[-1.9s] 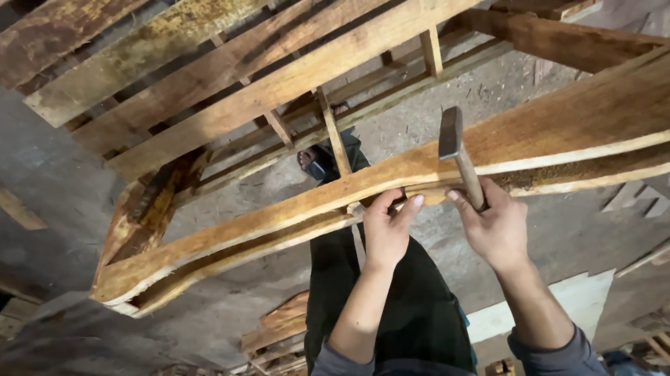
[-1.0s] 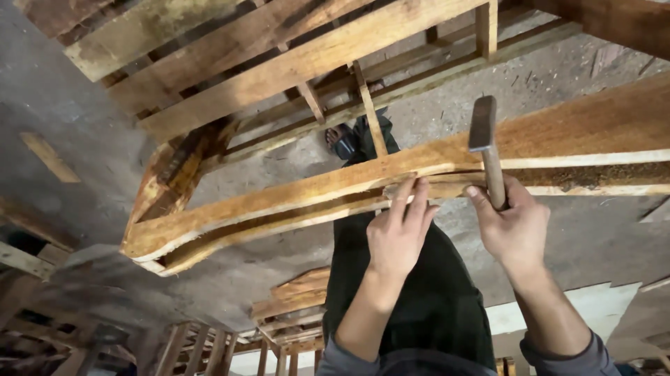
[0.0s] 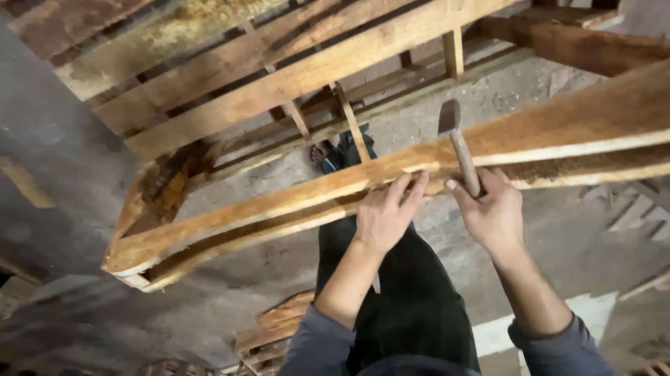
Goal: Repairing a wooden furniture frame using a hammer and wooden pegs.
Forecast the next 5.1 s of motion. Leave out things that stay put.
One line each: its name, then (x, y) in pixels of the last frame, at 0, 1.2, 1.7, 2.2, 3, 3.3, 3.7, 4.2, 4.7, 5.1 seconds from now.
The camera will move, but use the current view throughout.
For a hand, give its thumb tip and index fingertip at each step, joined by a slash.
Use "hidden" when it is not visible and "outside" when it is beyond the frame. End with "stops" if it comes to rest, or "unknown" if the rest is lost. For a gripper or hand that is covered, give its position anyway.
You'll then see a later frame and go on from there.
hammer with wooden handle: (463, 155) (489, 265) (462, 229) (444, 228) (457, 215) (452, 221) (434, 235) (474, 216) (479, 225) (542, 240)
left hand: (427, 199)/(426, 172) (401, 188)/(393, 163) (410, 202)/(399, 158) (385, 171)/(386, 160) (412, 183)/(381, 167) (406, 188)/(389, 158) (359, 138)/(349, 148) (410, 184)/(388, 155) (410, 170)/(415, 195) (398, 173)/(408, 176)
right hand: (452, 187)/(466, 180) (473, 258)/(473, 253) (459, 239)/(464, 233) (448, 243)/(447, 230) (452, 229)/(454, 224) (450, 228)/(455, 224) (435, 244)/(440, 237) (458, 231)/(461, 237) (466, 233)/(470, 231) (512, 235)/(501, 253)

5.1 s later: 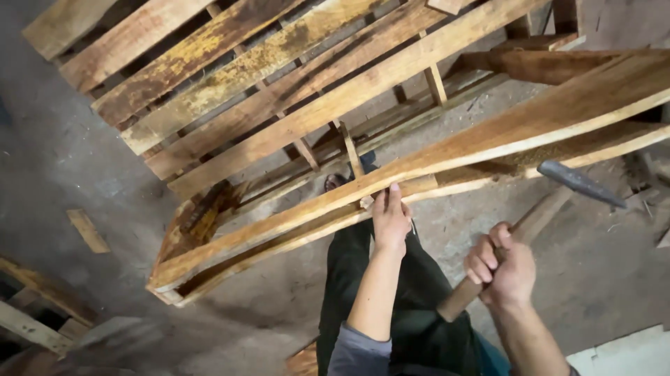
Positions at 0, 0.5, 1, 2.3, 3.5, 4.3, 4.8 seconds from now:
hammer with wooden handle: (523, 230) (464, 230) (463, 234) (474, 214) (496, 265) (491, 227) (488, 237)
left hand: (394, 185)/(404, 188) (396, 183)/(402, 190) (388, 186)/(405, 209) (394, 184)/(405, 191) (403, 262)/(417, 264) (391, 191)/(404, 207) (387, 190)/(402, 204)
right hand: (497, 228)/(490, 245) (452, 225)/(452, 238) (456, 232)/(455, 243) (483, 199)/(468, 201) (472, 286)/(471, 285) (483, 228)/(472, 237) (473, 253)/(471, 261)

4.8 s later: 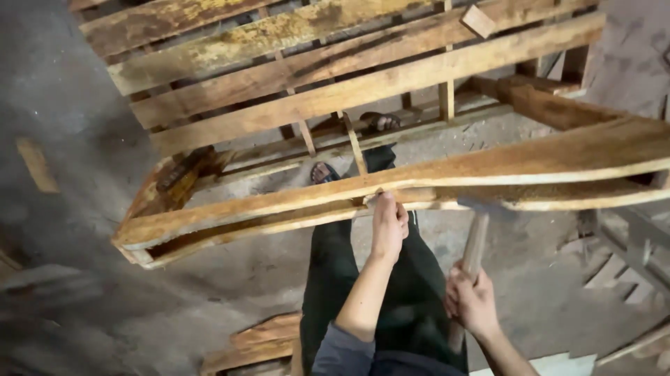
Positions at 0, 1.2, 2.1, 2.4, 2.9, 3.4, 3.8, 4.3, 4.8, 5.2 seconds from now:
hammer with wooden handle: (473, 251) (459, 249) (471, 249) (453, 250) (453, 252) (439, 249) (460, 267) (468, 255) (446, 251) (531, 273)
left hand: (384, 190)/(396, 207) (383, 195)/(396, 208) (365, 227)/(365, 218) (340, 225)/(342, 221) (333, 233)/(336, 230) (339, 231)/(341, 229) (339, 221)/(340, 219) (349, 170)/(342, 178) (349, 172)/(343, 178) (348, 165)/(342, 176)
right hand: (457, 264)/(454, 272) (454, 246)/(441, 253) (477, 247)/(467, 253) (456, 249)/(451, 252) (450, 247)/(456, 263) (430, 246)/(424, 256) (448, 281)/(448, 298) (459, 277)/(457, 282) (457, 252)/(452, 265) (520, 274)/(508, 278)

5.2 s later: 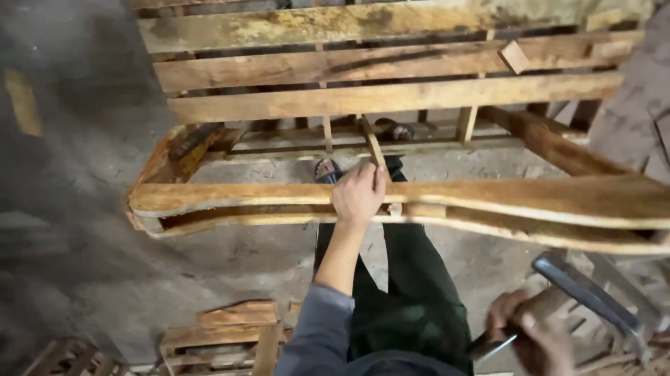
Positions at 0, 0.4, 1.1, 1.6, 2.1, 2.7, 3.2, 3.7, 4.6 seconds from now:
hammer with wooden handle: (544, 306) (464, 53) (407, 124) (416, 119) (412, 127) (409, 122) (405, 141) (423, 126) (449, 147)
left hand: (381, 167)/(371, 176) (409, 177)/(395, 163) (378, 149)/(375, 155) stops
right hand: (534, 305)/(520, 306) (456, 47)/(462, 26) (397, 109)/(402, 112) (407, 109)/(408, 115) (404, 116)/(406, 117) (398, 117)/(402, 121) (394, 133)/(397, 139) (416, 128)/(431, 129) (444, 144)/(453, 142)

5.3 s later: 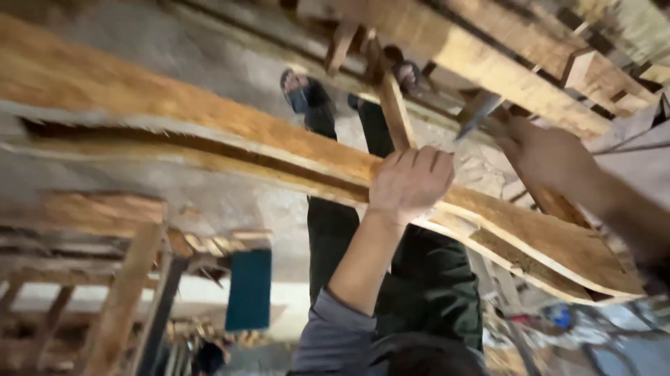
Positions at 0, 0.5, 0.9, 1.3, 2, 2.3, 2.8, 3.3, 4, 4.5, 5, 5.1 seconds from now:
hammer with wooden handle: (500, 127) (485, 287) (489, 283) (480, 269) (557, 145) (492, 163) (488, 127) (500, 131) (508, 135) (537, 285) (492, 252) (492, 249)
left hand: (449, 161)/(441, 167) (474, 157)/(460, 157) (477, 156)/(459, 164) (474, 160)/(458, 164) (472, 151)/(460, 156) (466, 153)/(456, 156) (460, 151)/(453, 151) (460, 152)/(453, 156) (470, 152)/(459, 159) (484, 153)/(465, 162) (402, 234)/(392, 232) (404, 234)/(393, 233)
right hand: (498, 141)/(511, 137) (489, 292)/(486, 286) (484, 295)/(494, 276) (476, 277)/(482, 276) (572, 154)/(572, 143) (497, 121)/(508, 125) (472, 137)/(487, 151) (480, 141)/(501, 151) (492, 135)/(506, 153) (521, 283)/(521, 266) (480, 265)/(481, 255) (478, 252)/(480, 252)

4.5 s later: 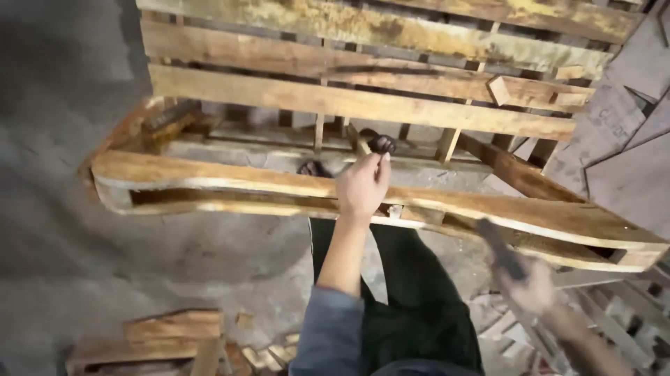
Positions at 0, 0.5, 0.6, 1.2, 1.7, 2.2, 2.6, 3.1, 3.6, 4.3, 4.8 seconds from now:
hammer with wooden handle: (513, 266) (462, 247) (464, 246) (481, 298) (465, 255) (442, 166) (440, 167) (426, 173) hidden hidden (418, 252)
left hand: (385, 157)/(378, 167) (356, 231)/(352, 233) (357, 230)/(352, 234) (421, 226)/(409, 215) (418, 202)/(422, 171) (436, 206)/(452, 177) (431, 205)/(442, 177) (422, 209)/(437, 165) (416, 203)/(435, 163) (468, 218)/(470, 184) (465, 208)/(454, 176)
right hand: (496, 268)/(495, 255) (454, 261)/(457, 254) (451, 251)/(458, 254) (465, 293)/(458, 287) (461, 234)/(457, 228) (440, 221)/(439, 216) (426, 245)/(426, 239) (432, 272)/(433, 266) (437, 267)/(440, 262) (451, 227)/(458, 225) (416, 263)/(413, 265)

